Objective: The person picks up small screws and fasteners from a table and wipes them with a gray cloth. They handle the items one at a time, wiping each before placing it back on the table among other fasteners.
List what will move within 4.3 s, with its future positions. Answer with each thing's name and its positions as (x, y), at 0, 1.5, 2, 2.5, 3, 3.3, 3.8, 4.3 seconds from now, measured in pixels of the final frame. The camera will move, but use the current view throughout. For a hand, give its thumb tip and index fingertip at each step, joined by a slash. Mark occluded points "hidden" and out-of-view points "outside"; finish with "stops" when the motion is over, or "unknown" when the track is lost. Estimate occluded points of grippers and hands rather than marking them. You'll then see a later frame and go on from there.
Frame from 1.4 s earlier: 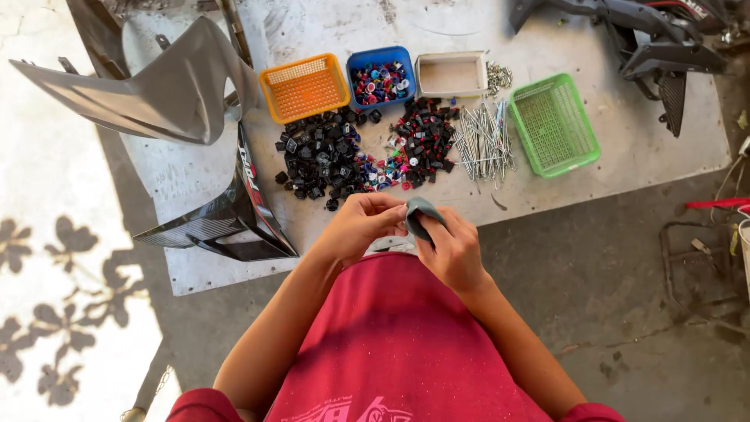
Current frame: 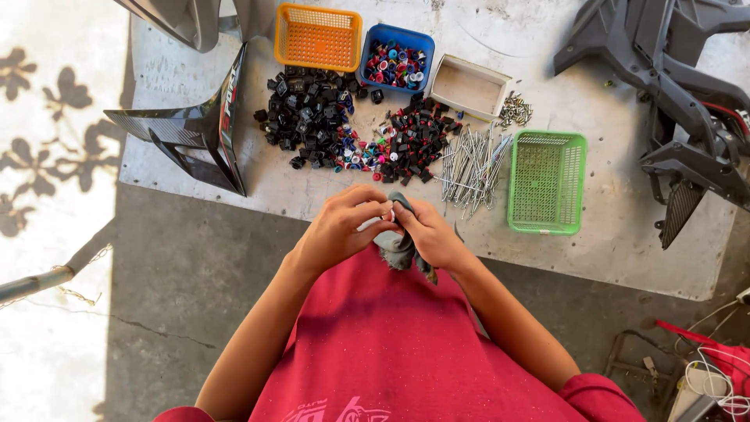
gray cloth: (402, 240) (299, 232) (361, 196) (395, 188) (377, 176) (343, 175) (322, 209) (365, 215)
red fastener with silver rim: (390, 215) (304, 204) (343, 183) (380, 156) (352, 139) (317, 146) (299, 178) hidden
left hand: (389, 224)/(388, 210) (301, 201)/(310, 204) (332, 184)/(346, 182) (375, 165)/(376, 154) (350, 147)/(347, 134) (317, 166)/(317, 146) (300, 189)/(302, 169) (360, 121)/(356, 118)
right hand: (394, 203)/(388, 217) (313, 211)/(312, 219) (343, 199)/(353, 199) (394, 165)/(396, 185) (372, 162)/(373, 162) (339, 160)/(341, 159) (329, 183)/(330, 190) (379, 194)/(378, 197)

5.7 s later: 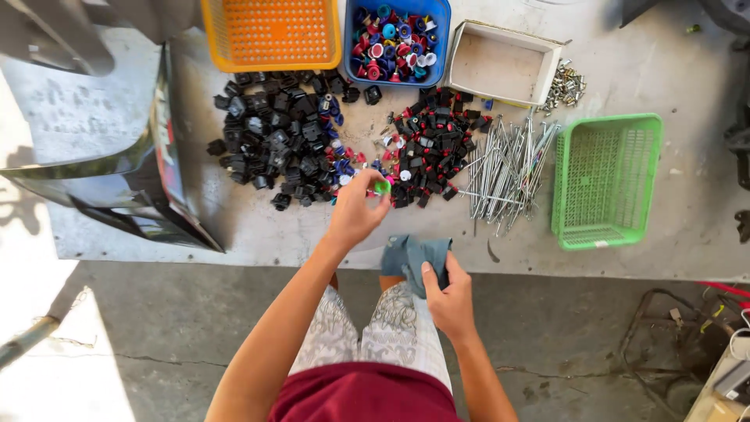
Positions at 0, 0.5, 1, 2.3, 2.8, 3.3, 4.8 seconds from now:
gray cloth: (416, 259) (388, 398) outside (485, 379) (417, 393) outside (409, 235)
green fastener: (381, 186) (378, 304) (399, 309) (432, 271) hidden hidden (414, 54)
left hand: (386, 192)/(377, 178) (348, 398)/(383, 371) (388, 387)/(397, 369) (471, 363)/(467, 364) (378, 413)/(384, 385) (368, 365)/(377, 358) (367, 139)/(363, 132)
right hand: (424, 264)/(422, 258) (375, 420)/(379, 414) (398, 402)/(394, 393) (484, 358)/(459, 353) (391, 392)/(411, 384) outside (424, 253)/(418, 246)

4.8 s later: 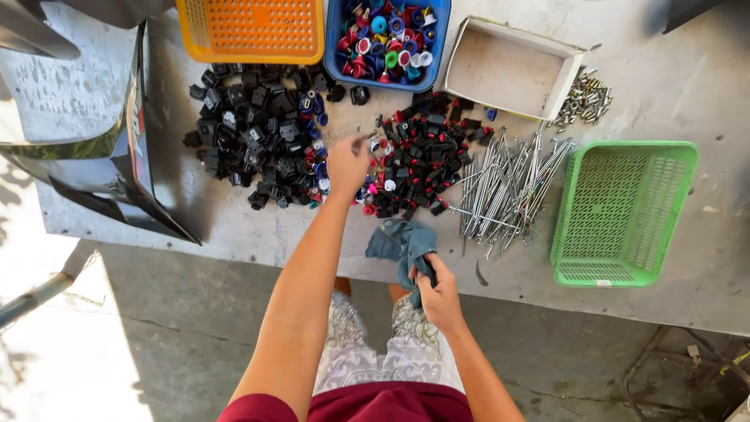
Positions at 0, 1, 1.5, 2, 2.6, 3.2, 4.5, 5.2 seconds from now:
gray cloth: (404, 249) outside outside outside outside outside (419, 407) (414, 238)
dark fastener with silver rim: (373, 144) (290, 378) outside outside outside hidden (451, 369) hidden
left hand: (367, 136)/(364, 128) (272, 374)/(286, 366) outside outside outside outside/(324, 396) (439, 387)/(435, 379) (382, 89)/(373, 89)
right hand: (419, 270)/(413, 262) outside/(321, 414) outside outside outside outside (465, 338)/(439, 351) (420, 227)/(422, 225)

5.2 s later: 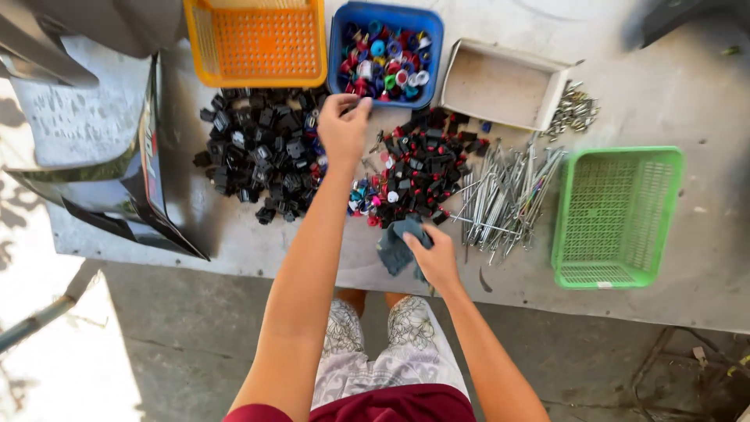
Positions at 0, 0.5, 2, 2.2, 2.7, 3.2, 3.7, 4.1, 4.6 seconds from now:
gray cloth: (402, 244) (403, 216) (336, 225) (339, 252) (412, 270) (384, 281) (396, 350) outside outside
red fastener with silver rim: hidden hidden (292, 208) (304, 217) (317, 207) (356, 251) (371, 326) (317, 411) outside
left hand: (370, 104)/(362, 103) (373, 145)/(374, 137) (301, 208)/(300, 208) (309, 218)/(308, 215) (322, 205)/(320, 204) (353, 259)/(352, 253) (354, 364)/(354, 366) outside/(284, 420) outside
right hand: (408, 234)/(410, 231) (385, 157)/(396, 154) (349, 240)/(364, 233) (356, 291)/(360, 277) (407, 267)/(417, 253) (377, 249)/(374, 252) (393, 316)/(388, 303) (344, 403)/(335, 385) outside

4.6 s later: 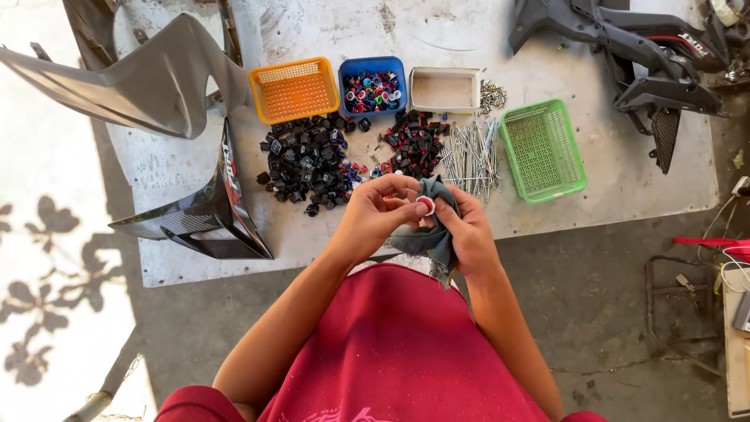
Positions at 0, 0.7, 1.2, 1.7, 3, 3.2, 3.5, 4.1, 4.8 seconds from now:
gray cloth: (429, 232) (528, 189) (506, 201) (447, 212) (498, 200) (503, 200) (494, 215) (435, 239) (414, 255)
red fastener with silver rim: (424, 206) (482, 185) (480, 197) (431, 206) (478, 192) (470, 196) (457, 203) (427, 218) (401, 216)
left hand: (422, 206)/(422, 190) (480, 186)/(483, 173) (476, 198)/(479, 188) (425, 208)/(429, 199) (474, 190)/(476, 184) (478, 192)/(478, 185) (471, 204)/(464, 201) (421, 212)/(415, 210) (397, 220)/(408, 206)
right hand: (438, 199)/(427, 199) (531, 165)/(517, 163) (503, 192)/(497, 189) (444, 197)/(439, 196) (491, 186)/(491, 187) (493, 190)/(493, 188) (482, 203)/(492, 200) (440, 211)/(440, 208) (426, 217)/(420, 212)

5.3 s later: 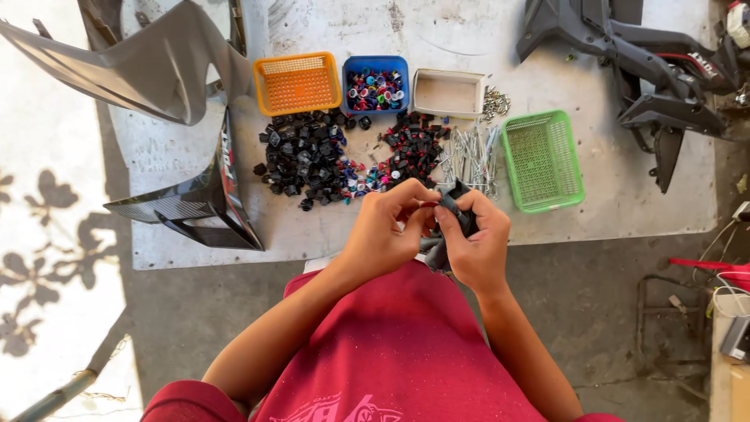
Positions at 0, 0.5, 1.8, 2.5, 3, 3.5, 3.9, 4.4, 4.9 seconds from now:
gray cloth: (451, 223) (474, 208) (361, 222) (404, 206) (447, 221) (419, 227) (362, 246) (363, 283) (382, 226)
red fastener with silver rim: (435, 202) (465, 188) (378, 204) (399, 179) (418, 193) (386, 218) (363, 235) (338, 254) (356, 126)
left hand: (426, 208)/(434, 200) (455, 200)/(461, 170) (364, 190)/(361, 202) (384, 174)/(391, 189) (421, 193)/(416, 188) (406, 216)/(401, 198) (348, 236)/(355, 228) (334, 259)/(341, 246) (358, 128)/(353, 123)
right hand: (439, 206)/(450, 216) (468, 190)/(475, 187) (365, 217)/(361, 210) (405, 207)/(401, 200) (447, 211)/(442, 195) (419, 216)/(411, 203) (359, 234)/(356, 223) (351, 260)/(355, 268) (392, 222)/(398, 224)

